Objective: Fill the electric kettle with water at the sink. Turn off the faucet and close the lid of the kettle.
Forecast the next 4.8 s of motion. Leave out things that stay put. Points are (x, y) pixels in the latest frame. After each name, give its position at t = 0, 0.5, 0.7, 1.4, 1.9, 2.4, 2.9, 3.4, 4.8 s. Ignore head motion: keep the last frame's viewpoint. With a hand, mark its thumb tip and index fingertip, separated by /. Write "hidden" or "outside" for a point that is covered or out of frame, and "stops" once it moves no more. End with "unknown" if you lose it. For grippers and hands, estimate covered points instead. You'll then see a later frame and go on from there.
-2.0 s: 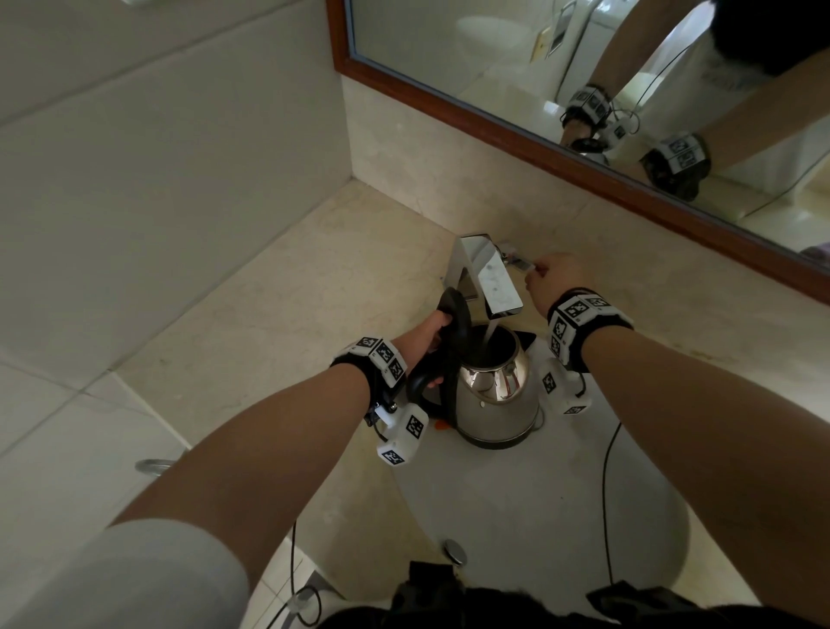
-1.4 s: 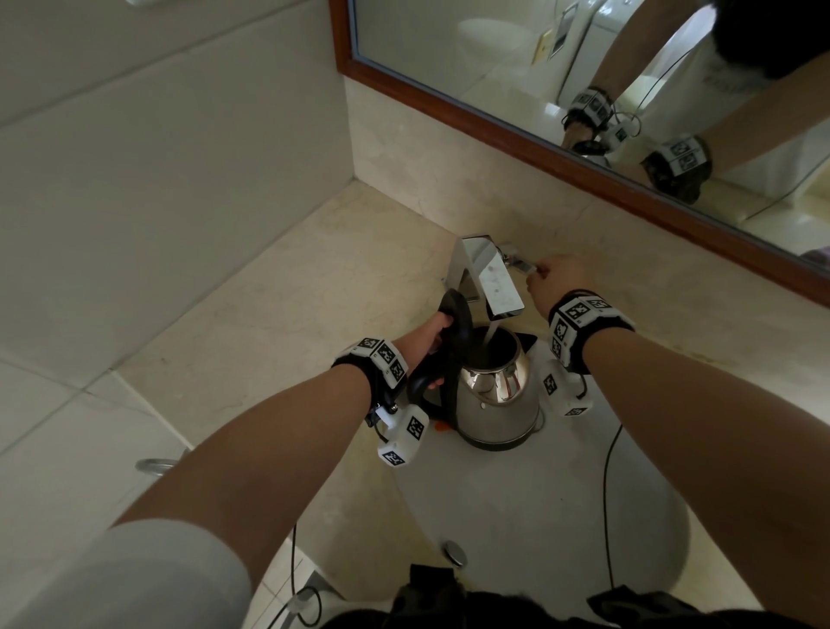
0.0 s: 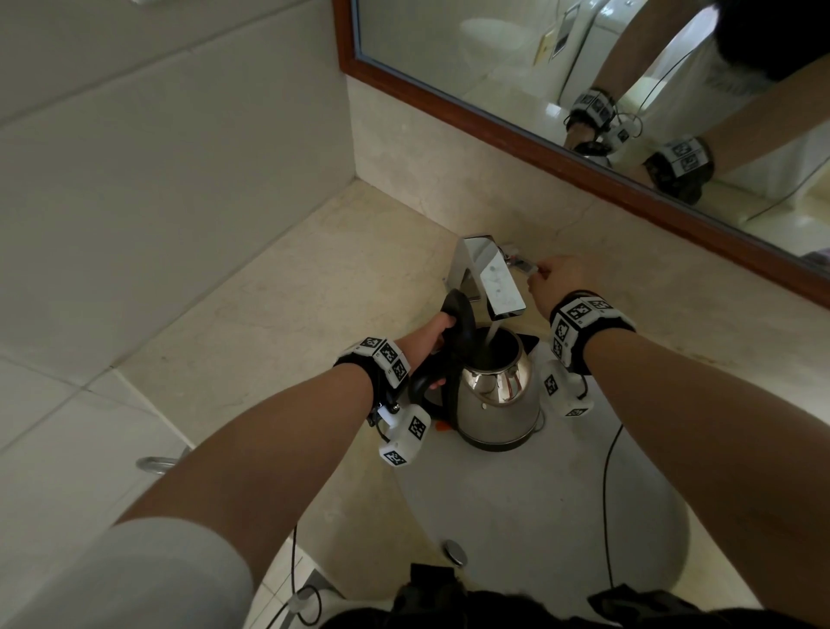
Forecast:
stainless steel electric kettle: (492, 389) (492, 389) (492, 390) (491, 388) (492, 389) (492, 389) (491, 389) (496, 397) (496, 409)
left hand: (458, 318)/(462, 352) (457, 319)/(463, 353) (459, 317)/(458, 349) (457, 318)/(462, 353) (458, 317)/(462, 350) (457, 317)/(461, 352) (461, 318)/(462, 353) (473, 337)/(468, 361) (469, 423)/(463, 392)
right hand: (536, 271)/(533, 280) (537, 270)/(533, 279) (537, 272)/(534, 281) (536, 271)/(533, 281) (537, 272)/(534, 282) (535, 271)/(532, 282) (533, 278)/(527, 291) (513, 319)/(508, 357) (525, 382)/(535, 367)

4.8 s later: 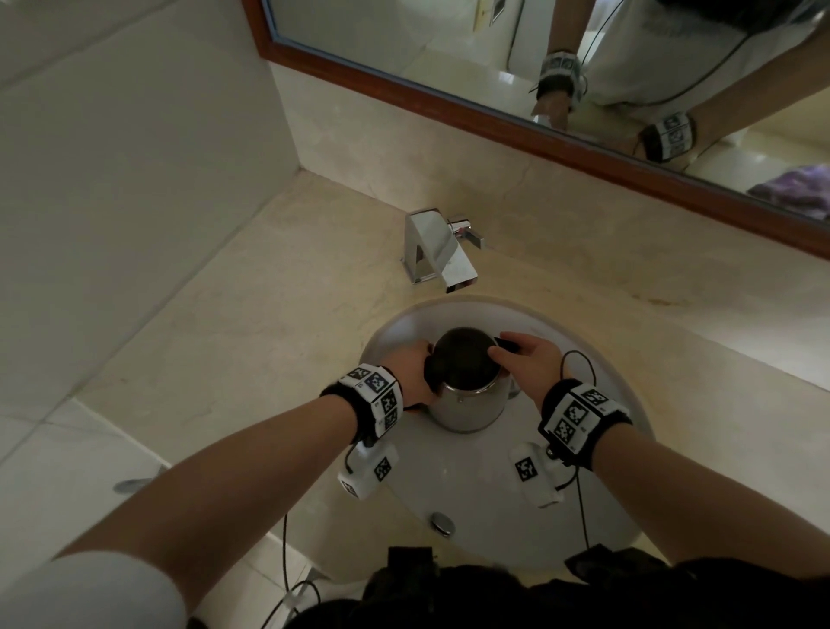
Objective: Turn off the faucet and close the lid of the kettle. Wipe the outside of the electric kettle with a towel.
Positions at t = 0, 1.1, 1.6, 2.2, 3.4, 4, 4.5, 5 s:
stainless steel electric kettle: (466, 380) (587, 476) outside outside outside outside outside outside
left hand: (440, 397)/(432, 368) (537, 450)/(565, 429) outside outside outside outside outside outside
right hand: (489, 349)/(500, 334) (681, 449)/(689, 433) outside outside outside outside outside outside

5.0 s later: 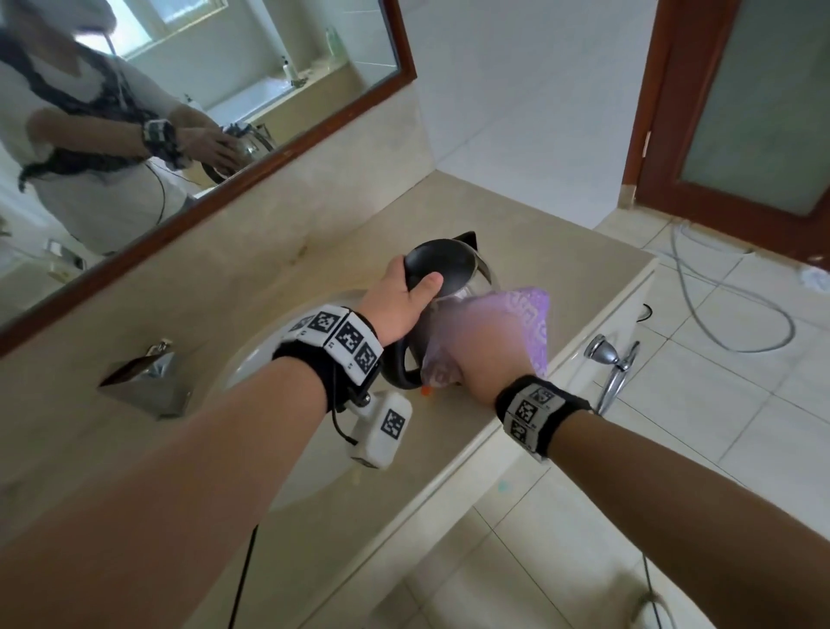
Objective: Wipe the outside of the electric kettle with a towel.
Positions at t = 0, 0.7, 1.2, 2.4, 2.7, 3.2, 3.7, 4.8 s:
stainless steel electric kettle: (438, 305) (437, 308) (447, 298) (478, 269) (468, 263) (492, 262) (484, 262) (475, 224)
purple patterned towel: (493, 331) (481, 301) (501, 313) (499, 272) (503, 277) (511, 320) (524, 289) (509, 273)
left hand: (432, 274)/(416, 266) (438, 273)/(423, 261) (443, 269)/(433, 244) (481, 203)/(476, 229) (476, 209)/(483, 220) (504, 208)/(480, 222) (503, 243)/(497, 233) (488, 204)/(470, 190)
right hand: (455, 340)/(453, 331) (485, 286)/(487, 274) (502, 287)/(499, 272) (485, 203)/(488, 211) (494, 198)/(490, 221) (521, 238)/(507, 245) (512, 230)/(506, 220) (500, 219)/(507, 191)

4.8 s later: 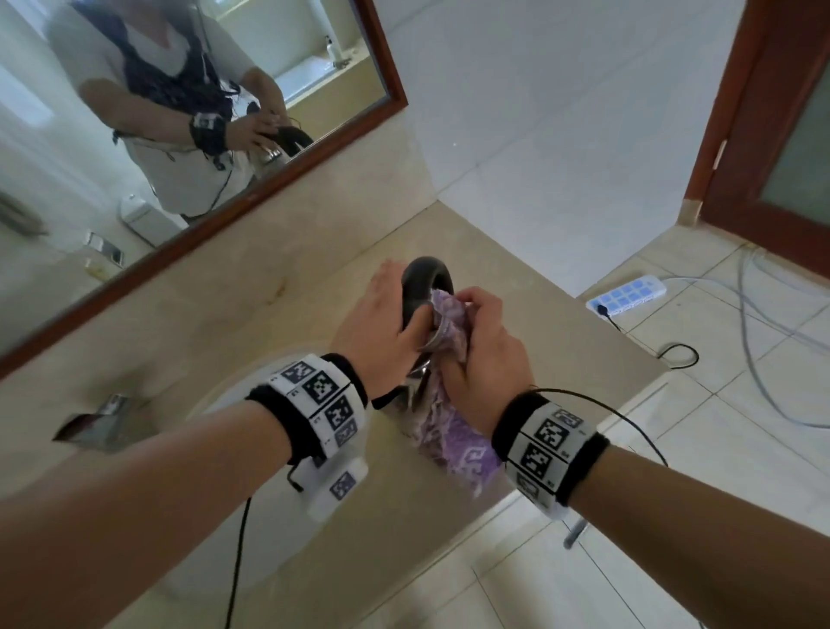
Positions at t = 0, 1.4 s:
purple patterned towel: (447, 402) (422, 405)
left hand: (432, 311)/(420, 283) (426, 302)/(433, 269)
right hand: (440, 337)/(458, 297) (447, 312)/(457, 317)

